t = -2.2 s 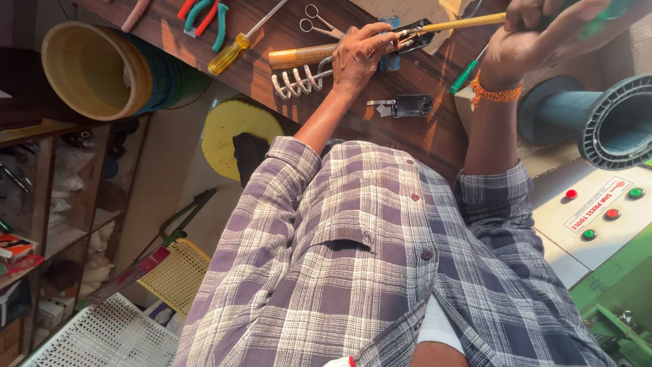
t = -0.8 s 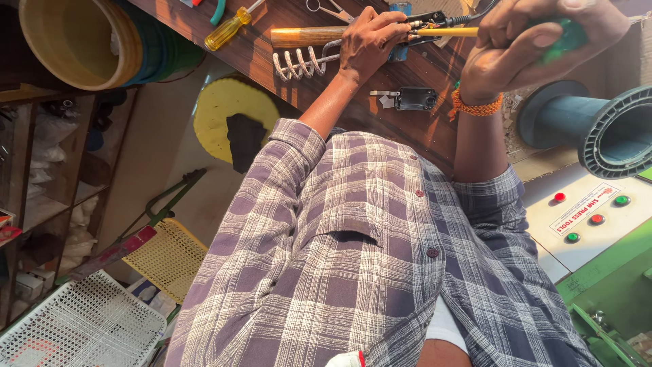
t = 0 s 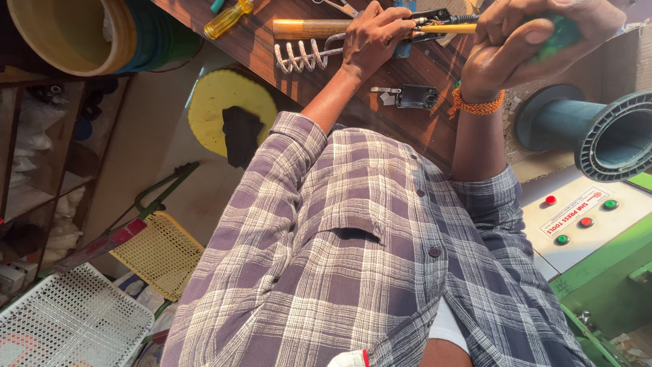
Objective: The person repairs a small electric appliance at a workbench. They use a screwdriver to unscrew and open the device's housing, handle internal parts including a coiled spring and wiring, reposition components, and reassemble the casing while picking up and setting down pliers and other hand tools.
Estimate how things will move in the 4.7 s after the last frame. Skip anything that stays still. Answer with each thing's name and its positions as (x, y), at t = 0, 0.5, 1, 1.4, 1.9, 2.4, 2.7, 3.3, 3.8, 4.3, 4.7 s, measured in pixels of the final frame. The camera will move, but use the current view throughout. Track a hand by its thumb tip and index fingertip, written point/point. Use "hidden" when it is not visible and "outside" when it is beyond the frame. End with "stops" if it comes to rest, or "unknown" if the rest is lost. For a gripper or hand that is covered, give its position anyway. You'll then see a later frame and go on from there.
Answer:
long green-handled screwdriver with yellow shaft: (471, 29) (458, 14) (467, 25) (486, 21) (474, 15) (481, 8) outside outside (462, 15) outside (472, 5)
coiled immersion heater with cord: (334, 47) (334, 45) (334, 45) (338, 40) (337, 35) (338, 33) (340, 31) (341, 33) (340, 31) stops
left hand: (409, 29)/(413, 21) (413, 48)/(415, 3) (414, 47)/(416, 6) (418, 41)/outside (415, 39)/outside (413, 40)/outside (415, 39)/outside (415, 38)/outside stops
right hand: (542, 36)/(560, 2) (492, 14)/outside (561, 18)/(517, 31) (599, 19)/(568, 42) outside outside outside outside outside outside outside

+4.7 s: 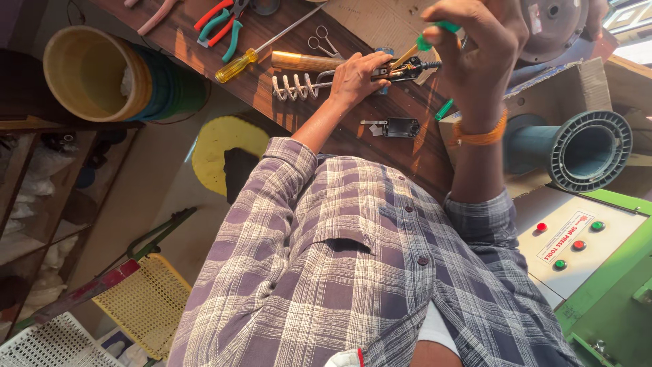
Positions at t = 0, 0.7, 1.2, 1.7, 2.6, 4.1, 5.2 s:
long green-handled screwdriver with yellow shaft: (424, 43) (429, 41) (472, 54) (480, 61) (427, 54) (414, 45) (412, 52)
right hand: (419, 31)/(425, 6) (416, 27)/(433, 3) (477, 44)/(529, 25) (492, 53)/(546, 41) (427, 49)/(437, 24) (415, 37)/(425, 23) (426, 39)/(428, 13)

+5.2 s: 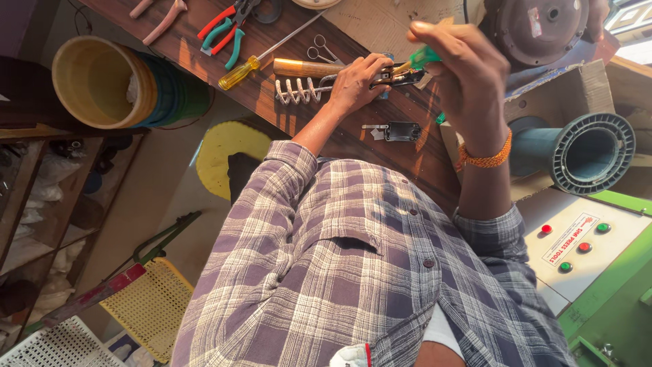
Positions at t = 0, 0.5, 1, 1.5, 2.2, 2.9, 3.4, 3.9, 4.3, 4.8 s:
long green-handled screwdriver with yellow shaft: (416, 61) (435, 53) (429, 48) (429, 43) (539, 148) (451, 141) (449, 124) stops
coiled immersion heater with cord: (326, 86) (327, 85) (326, 86) (327, 86) (323, 90) (342, 93) (382, 81) (378, 79) (384, 70) (383, 71)
left hand: (387, 91)/(390, 62) (386, 90)/(389, 63) (387, 91)/(390, 63) (387, 91)/(390, 64) (382, 85)/(386, 67) (378, 83)/(381, 84) (379, 81)/(383, 72) (377, 79)/(384, 71) (382, 72)/(386, 67) (384, 71)/(390, 66)
right hand: (429, 48)/(431, 24) (442, 46)/(442, 16) (431, 37)/(441, 13) (438, 37)/(452, 10) (573, 171)/(591, 163) (406, 175)/(409, 172) (424, 174)/(424, 168) (402, 164)/(401, 158) (407, 154)/(405, 147) (404, 148)/(402, 142)

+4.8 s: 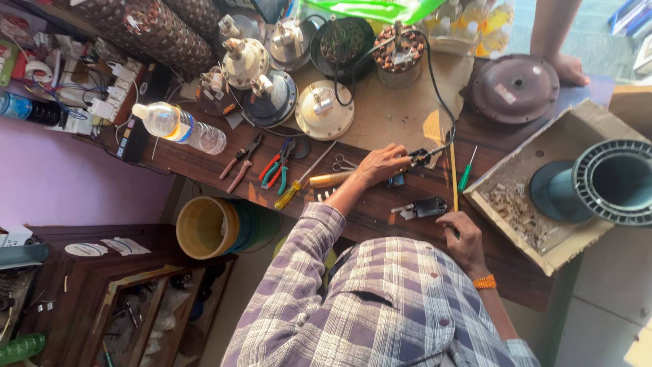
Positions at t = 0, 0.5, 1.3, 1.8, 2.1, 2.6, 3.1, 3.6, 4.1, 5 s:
coiled immersion heater with cord: (400, 168) (378, 184) (378, 184) (378, 184) (390, 186) (396, 189) (397, 184) (364, 203) (359, 199) (373, 194)
black plastic housing half: (419, 158) (419, 166) (419, 166) (419, 166) (417, 171) (419, 174) (414, 171) (421, 175) (420, 177) (413, 187)
left hand: (405, 168)/(409, 163) (391, 141)/(391, 138) (377, 143)/(376, 138) (376, 153)/(378, 150) (395, 184)/(393, 177) (398, 203)/(399, 180) (402, 190)/(401, 172) (417, 189)/(416, 168) (415, 191)/(415, 156) (403, 165)/(416, 163)
right hand: (446, 226)/(441, 221) (451, 235)/(446, 231) (452, 234)/(449, 230) (452, 231)/(447, 227) (462, 190)/(458, 186) (447, 175)/(441, 165) (440, 173)/(439, 165) (437, 173)/(436, 165) (463, 161)/(461, 157) (427, 186)/(425, 179)

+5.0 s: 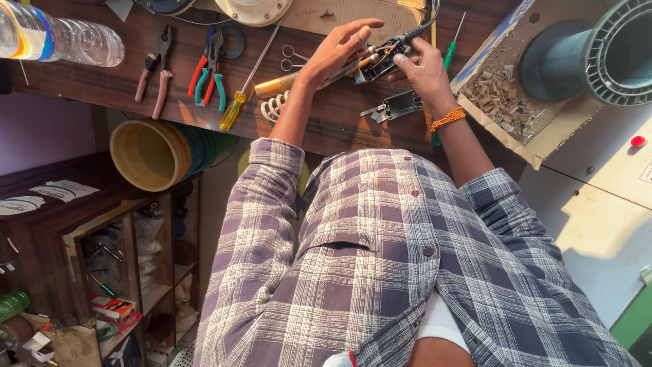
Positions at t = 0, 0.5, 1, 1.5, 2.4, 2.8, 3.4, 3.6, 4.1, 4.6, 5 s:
black plastic housing half: (381, 61) (381, 62) (373, 66) (372, 70) (375, 80) (380, 78) (386, 77) (386, 76) (378, 74) (374, 76) (385, 78)
left hand: (368, 33)/(383, 26) (373, 44)/(383, 42) (377, 38)/(366, 50) (384, 57)/(386, 39) (378, 64)/(371, 60) (377, 69)/(376, 63) (378, 82)/(388, 46) (378, 74)/(380, 38) (373, 75)/(380, 38) (372, 51)/(378, 36) (377, 73)/(369, 61)
right hand: (398, 57)/(395, 47) (398, 59)/(395, 50) (394, 63)/(390, 52) (392, 64)/(389, 62) (399, 67)/(395, 72) (403, 64)/(401, 68) (405, 63)/(406, 69) (405, 62)/(408, 68) (389, 71)/(393, 58) (389, 67)/(386, 64) (396, 62)/(396, 60)

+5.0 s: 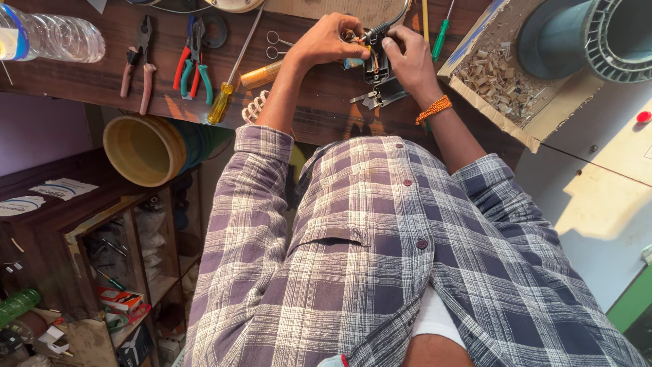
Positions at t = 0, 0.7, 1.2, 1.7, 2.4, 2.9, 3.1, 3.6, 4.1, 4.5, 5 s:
coiled immersion heater with cord: (311, 67) (314, 69) (317, 71) (312, 74) (284, 83) (273, 88) (275, 84) (276, 84) (285, 82) (297, 77) (298, 75)
left hand: (367, 55)/(358, 42) (372, 47)/(360, 43) (374, 48)/(364, 46) (365, 49)/(368, 32) (344, 28)/outside (338, 24)/outside (329, 24)/outside (340, 25)/outside (340, 31)/outside (367, 39)/(366, 28) (365, 40)/(353, 41)
right hand: (386, 42)/(386, 39) (398, 34)/(374, 41) (404, 33)/(382, 39) (402, 33)/(383, 35) (401, 33)/(402, 25) (355, 46)/(343, 36) (361, 40)/(344, 32) (363, 43)/(350, 34) (371, 37)/(376, 9) (373, 41)/(371, 13) (363, 41)/(367, 32)

